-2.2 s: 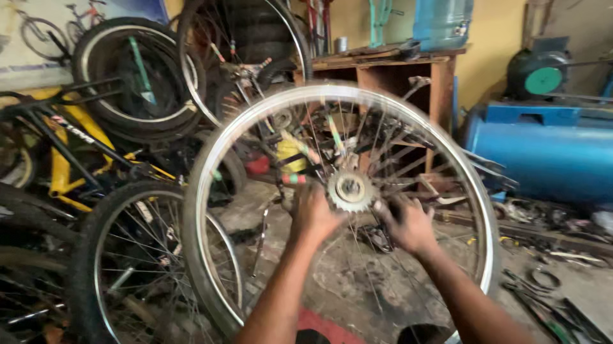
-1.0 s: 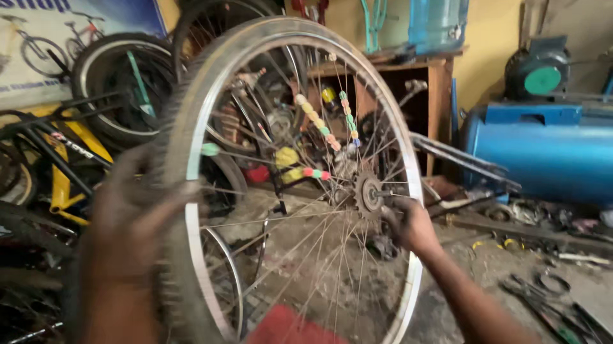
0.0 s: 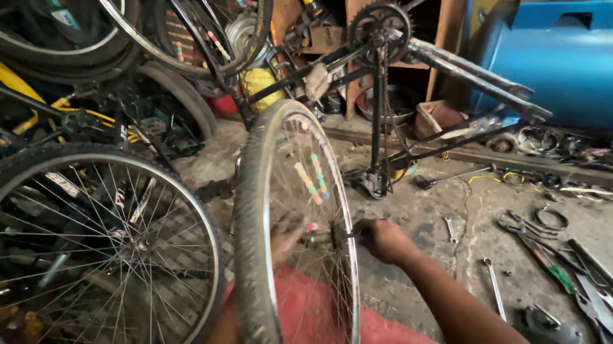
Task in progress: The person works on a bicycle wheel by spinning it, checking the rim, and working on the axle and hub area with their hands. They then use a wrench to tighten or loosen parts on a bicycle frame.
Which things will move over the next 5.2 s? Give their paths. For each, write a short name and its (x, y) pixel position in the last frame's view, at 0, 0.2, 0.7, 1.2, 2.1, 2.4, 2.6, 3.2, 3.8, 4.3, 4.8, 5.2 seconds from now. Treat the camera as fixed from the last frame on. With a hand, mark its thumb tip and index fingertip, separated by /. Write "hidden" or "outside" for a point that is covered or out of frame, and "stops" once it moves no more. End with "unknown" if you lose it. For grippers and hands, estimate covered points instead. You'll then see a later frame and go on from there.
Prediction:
bicycle wheel with silver rim and colored spoke beads: (302, 234) (310, 235) (324, 231) (329, 231) (316, 233) (311, 238) (313, 232) (346, 217) (356, 214) (366, 211) (370, 208) (374, 208)
left hand: (300, 219)/(292, 216) (302, 204)/(297, 202) (310, 227)/(306, 228) (307, 224)/(306, 227) (259, 168)/(295, 172) (297, 215)/(271, 148) (273, 198)/(239, 156) (309, 158)/(285, 128) (342, 152)/(312, 122) (347, 152)/(319, 119) (354, 149)/(325, 115) (362, 146)/(334, 117)
right hand: (360, 238)/(357, 229) (357, 237)/(360, 231) (364, 241)/(364, 232) (365, 240)/(367, 233) (364, 233)/(366, 233) (366, 220)/(368, 215) (383, 186)/(374, 194) (350, 221)/(354, 211) (343, 214)/(352, 204) (348, 217)/(349, 207) (349, 210)/(349, 201) (356, 197)/(351, 195)

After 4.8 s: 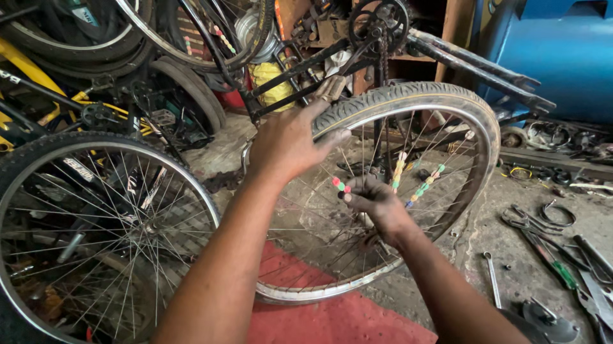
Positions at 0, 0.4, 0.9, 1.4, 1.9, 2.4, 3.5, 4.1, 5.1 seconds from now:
left hand: (350, 135)/(324, 102) (358, 132)/(333, 104) (363, 132)/(337, 100) (369, 130)/(344, 100) (363, 129)/(337, 97) (358, 125)/(335, 95) (361, 126)/(341, 98) (346, 131)/(325, 99) (352, 114)/(330, 108)
right hand: (346, 197)/(347, 189) (353, 185)/(349, 184) (353, 185)/(352, 185) (353, 183)/(354, 187) (361, 177)/(360, 179) (364, 214)/(371, 203) (355, 188)/(353, 181) (411, 159)/(407, 152) (419, 153)/(411, 154)

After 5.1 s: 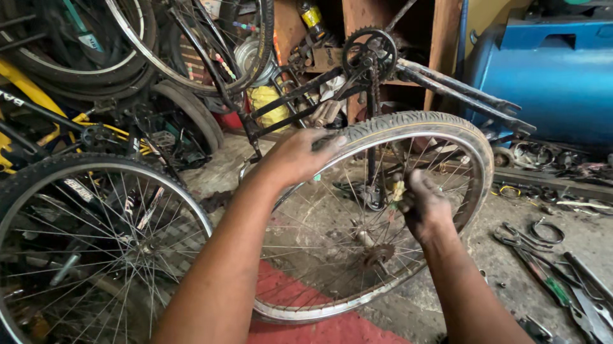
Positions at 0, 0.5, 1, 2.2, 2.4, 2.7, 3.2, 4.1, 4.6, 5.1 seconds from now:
bicycle wheel with silver rim and colored spoke beads: (359, 220) (362, 216) (367, 214) (370, 211) (369, 212) (366, 212) (358, 211) (359, 220) stops
left hand: (345, 140)/(325, 133) (345, 135)/(322, 128) (351, 135)/(331, 127) (349, 131)/(329, 129) (349, 133)/(329, 130) (351, 132)/(331, 127) (344, 150)/(322, 125) (316, 170)/(292, 140) (301, 172)/(279, 143) (325, 150)/(303, 128)
right hand: (410, 174)/(402, 175) (324, 183)/(326, 171) (319, 178)/(326, 173) (325, 185)/(328, 174) (326, 184)/(327, 182) (331, 180)/(338, 176) (445, 179)/(437, 176) (458, 168)/(453, 172) (449, 168)/(441, 164) (350, 155)/(348, 156)

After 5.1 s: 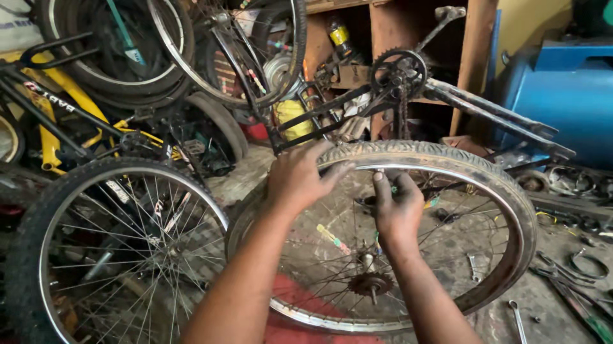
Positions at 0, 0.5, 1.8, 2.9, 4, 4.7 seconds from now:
bicycle wheel with silver rim and colored spoke beads: (380, 241) (375, 242) (348, 239) (359, 235) stops
left hand: (351, 168)/(328, 145) (350, 166)/(329, 144) (325, 159)/(301, 141) (354, 156)/(330, 142) (360, 157)/(335, 133) (356, 156)/(335, 134)
right hand: (375, 174)/(373, 174) (378, 171)/(377, 183) (405, 215)/(403, 219) (398, 202)/(397, 205) (389, 213)/(387, 204) (382, 232)/(385, 217)

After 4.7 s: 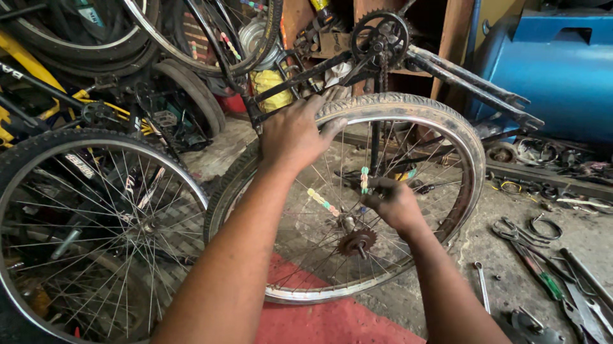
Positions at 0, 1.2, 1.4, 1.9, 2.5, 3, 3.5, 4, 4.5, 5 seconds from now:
left hand: (342, 122)/(322, 101) (343, 122)/(320, 101) (341, 123)/(319, 99) (355, 179)/(354, 177) (356, 173)/(350, 177) (356, 174)/(350, 176) (355, 175)/(350, 178) (351, 174)/(349, 177) (349, 183)/(349, 180) (355, 186)/(349, 180)
right hand: (365, 200)/(369, 186) (366, 186)/(369, 179) (364, 195)/(366, 188) (355, 198)/(359, 192) (358, 196)/(360, 187) (356, 197)/(358, 187) (358, 193)/(359, 188) (360, 185)/(358, 176) (361, 184)/(360, 177) (362, 176)/(359, 175)

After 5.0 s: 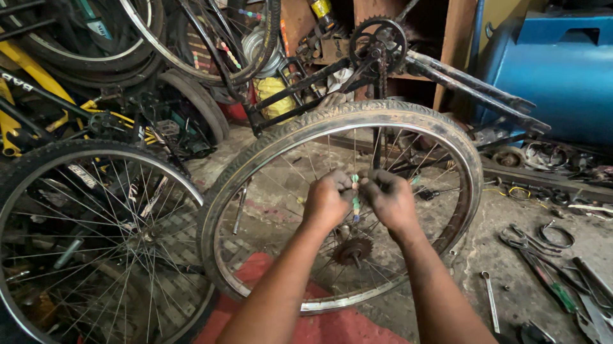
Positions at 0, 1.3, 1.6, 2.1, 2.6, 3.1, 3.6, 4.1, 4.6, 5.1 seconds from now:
bicycle wheel with silver rim and colored spoke beads: (340, 209) (327, 220) (327, 220) (325, 229) (329, 227) (326, 229) (331, 236) (327, 273) (324, 247) (312, 248)
left hand: (355, 192)/(349, 186) (238, 184)/(220, 168) (234, 186)/(214, 173) (247, 189)/(229, 172) (326, 201)/(320, 185) (323, 210)/(323, 206) (283, 224)/(269, 220) (275, 224)/(270, 215) (224, 200)/(218, 161) (239, 198)/(226, 155)
right hand: (362, 182)/(359, 182) (400, 198)/(402, 206) (391, 209)/(393, 212) (361, 211)/(363, 208) (350, 210)/(355, 207) (329, 199)/(333, 197) (80, 310)/(88, 280) (279, 178)/(288, 153) (310, 186)/(314, 181) (307, 220)/(313, 205)

